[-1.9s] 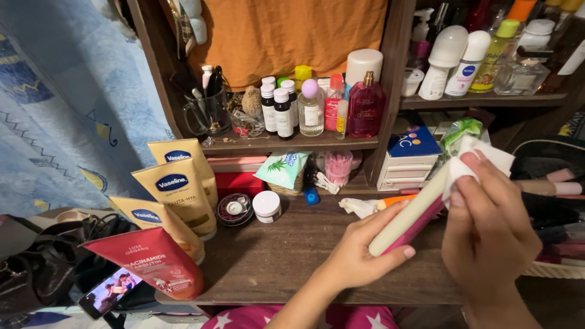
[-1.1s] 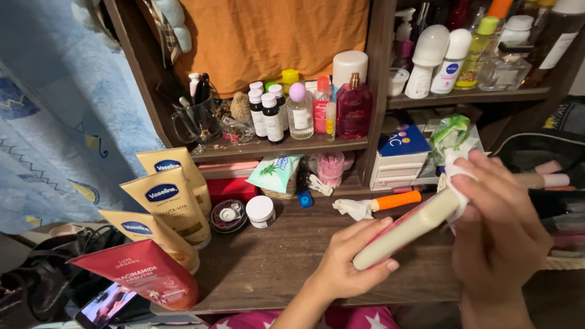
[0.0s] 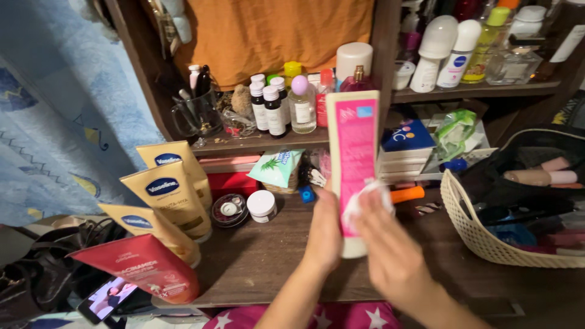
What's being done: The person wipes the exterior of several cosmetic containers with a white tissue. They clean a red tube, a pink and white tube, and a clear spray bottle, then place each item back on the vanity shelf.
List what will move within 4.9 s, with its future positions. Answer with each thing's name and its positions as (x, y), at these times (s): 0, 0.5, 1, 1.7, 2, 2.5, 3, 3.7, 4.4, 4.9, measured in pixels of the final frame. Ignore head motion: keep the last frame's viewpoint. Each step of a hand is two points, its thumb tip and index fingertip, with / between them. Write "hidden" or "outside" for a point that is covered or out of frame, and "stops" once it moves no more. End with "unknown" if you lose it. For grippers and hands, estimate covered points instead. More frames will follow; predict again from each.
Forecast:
pink and white Belo lotion bottle: (355, 169) (384, 186) (351, 165) (343, 167) (363, 173) (389, 187) (368, 183) (339, 173) (325, 168) (324, 168)
white tissue: (367, 201) (408, 126) (375, 201) (368, 208) (383, 175) (419, 129) (363, 192) (361, 224) (388, 195) (373, 218)
left hand: (327, 190)/(349, 168) (355, 192)/(384, 186) (335, 172)/(360, 165) (351, 176)/(360, 171) (362, 181)/(371, 172) (366, 193)/(387, 182) (325, 186)/(367, 171) (318, 177)/(351, 169) (333, 175)/(338, 167) (332, 170)/(337, 164)
right hand: (376, 232)/(359, 213) (401, 163)/(391, 133) (349, 245)/(367, 209) (368, 283)/(361, 218) (397, 244)/(379, 187) (407, 200)/(405, 132) (355, 267)/(348, 203) (372, 255)/(357, 240) (397, 225)/(383, 204) (378, 247)/(359, 230)

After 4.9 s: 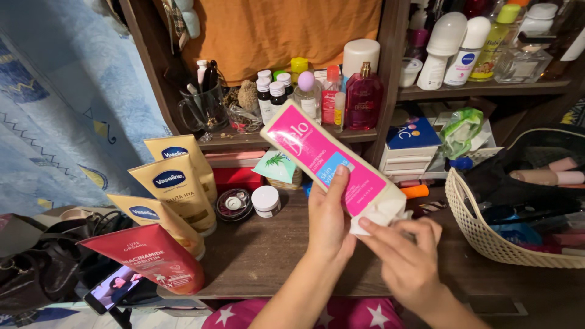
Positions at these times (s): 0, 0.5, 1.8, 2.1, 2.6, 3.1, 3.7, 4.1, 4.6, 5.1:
pink and white Belo lotion bottle: (333, 166) (334, 163) (328, 178) (297, 173) (261, 222) (213, 245) (192, 247) (190, 252) stops
white tissue: (380, 218) (379, 235) (377, 172) (363, 179) (298, 243) (253, 257) (237, 258) (317, 221) (532, 138) outside
left hand: (341, 168)/(346, 163) (341, 172)/(342, 158) (330, 175)/(344, 169) (322, 188)/(310, 169) (271, 243)/(254, 220) (220, 282)/(177, 290) (187, 281)/(126, 289) (261, 254)/(220, 256) (464, 102)/(475, 53) outside
right hand: (385, 246)/(366, 229) (384, 222)/(390, 187) (352, 221)/(357, 189) (375, 198)/(365, 187) (277, 248)/(278, 231) (235, 263)/(250, 251) (221, 264)/(220, 235) (307, 208)/(304, 185) (518, 112)/(512, 105) outside

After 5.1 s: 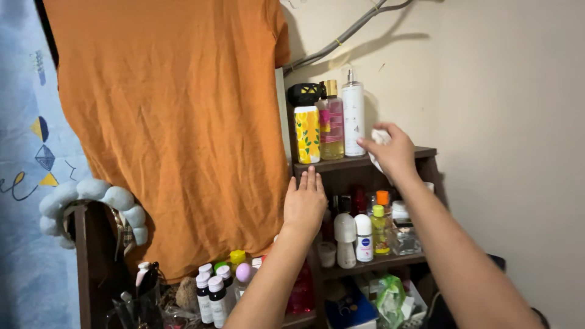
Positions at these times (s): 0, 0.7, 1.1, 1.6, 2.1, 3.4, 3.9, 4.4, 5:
white tissue: (378, 146) (370, 146) (387, 166) (362, 280) outside outside outside outside outside
tall white spray bottle: (354, 119) (355, 115) (366, 140) (322, 259) outside outside outside stops
clear plastic cap: (351, 74) (353, 70) (356, 84) (294, 219) (246, 326) outside outside outside outside
left hand: (316, 195)/(316, 172) (314, 195)/(314, 174) (324, 213)/(319, 188) (319, 257)/(315, 242) outside/(299, 317) outside outside outside outside
right hand: (360, 143)/(377, 128) (348, 135)/(359, 127) (363, 162)/(376, 145) (331, 274)/(336, 247) outside outside outside outside outside

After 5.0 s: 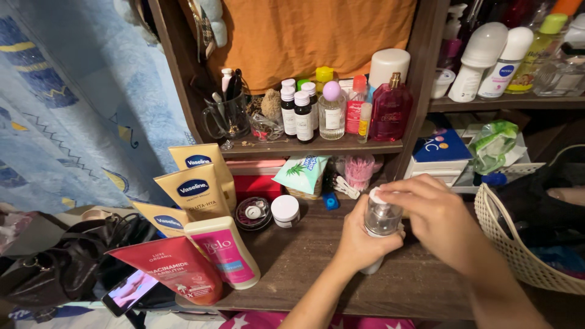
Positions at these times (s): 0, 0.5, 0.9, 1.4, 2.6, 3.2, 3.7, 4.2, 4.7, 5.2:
white tissue: (378, 196) (371, 194) (397, 201) (401, 198) hidden (381, 223) (475, 189) (439, 126) (413, 116) (432, 118)
tall white spray bottle: (376, 245) (376, 246) (378, 247) (383, 245) (376, 248) (369, 224) stops
clear plastic cap: (383, 212) (380, 214) (384, 214) (392, 220) (389, 208) (369, 178) (408, 177) (406, 116) (399, 107) (409, 114)
left hand: (401, 236)/(388, 202) (401, 238)/(390, 199) (404, 238)/(390, 207) (411, 245)/(397, 211) (420, 232)/(396, 178) (358, 170)/(356, 144) (386, 165)/(407, 147) (399, 121)/(376, 75) (389, 112)/(383, 81) (389, 108)/(399, 83)
right hand: (411, 208)/(384, 195) (407, 215)/(377, 193) (423, 222)/(399, 203) (423, 218)/(403, 202) (377, 254)/(390, 211) (354, 232)/(364, 200) (496, 196)/(511, 183) (442, 128)/(454, 108) (410, 122)/(417, 110) (428, 114)/(437, 98)

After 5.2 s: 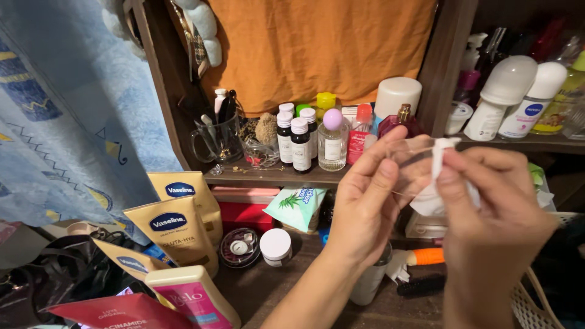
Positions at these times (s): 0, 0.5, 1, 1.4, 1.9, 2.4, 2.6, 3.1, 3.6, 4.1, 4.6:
white tissue: (441, 178) (417, 167) (407, 170) (381, 166) (379, 175) (382, 168) (360, 164) (366, 163) (378, 168) (397, 184) (434, 174)
clear plastic cap: (413, 168) (398, 171) (382, 170) (377, 153) (383, 160) (365, 159) (354, 151) (366, 150) (368, 162) (373, 160) (401, 170)
left hand: (390, 160)/(403, 129) (369, 157)/(396, 133) (351, 161)/(373, 128) (345, 153)/(370, 126) (345, 155)/(380, 129) (335, 152)/(359, 127) (324, 149)/(354, 124) (334, 153)/(361, 125) (337, 153)/(369, 124) (357, 163)/(367, 129) (381, 169)/(399, 132)
right hand: (436, 172)/(448, 155) (406, 173)/(414, 165) (419, 183)/(413, 170) (385, 195)/(375, 171) (376, 199)/(376, 174) (375, 205)/(379, 165) (364, 208)/(365, 172) (367, 207)/(370, 169) (379, 202)/(385, 157) (392, 188)/(408, 157) (435, 180)/(447, 163)

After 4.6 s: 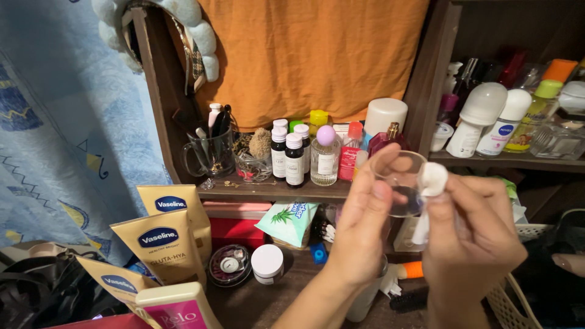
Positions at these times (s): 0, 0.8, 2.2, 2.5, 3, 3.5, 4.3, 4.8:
white tissue: (431, 187) (426, 179) (422, 181) (403, 187) (396, 193) (389, 195) (422, 186) (430, 194)
clear plastic cap: (400, 183) (405, 182) (398, 185) (390, 172) (392, 178) (395, 179) (397, 189) (401, 194)
left hand: (383, 182)/(396, 148) (383, 180)/(405, 154) (371, 174)/(400, 156) (370, 179)/(396, 157) (358, 174)/(399, 162) (362, 176)/(408, 171) (367, 172)/(410, 167) (368, 172)/(421, 168)
right hand: (431, 192)/(442, 177) (429, 190)/(435, 176) (429, 194)/(434, 180) (402, 204)/(408, 192) (405, 204)/(405, 194) (396, 219)/(394, 203) (422, 194)/(426, 183) (425, 206)/(428, 189)

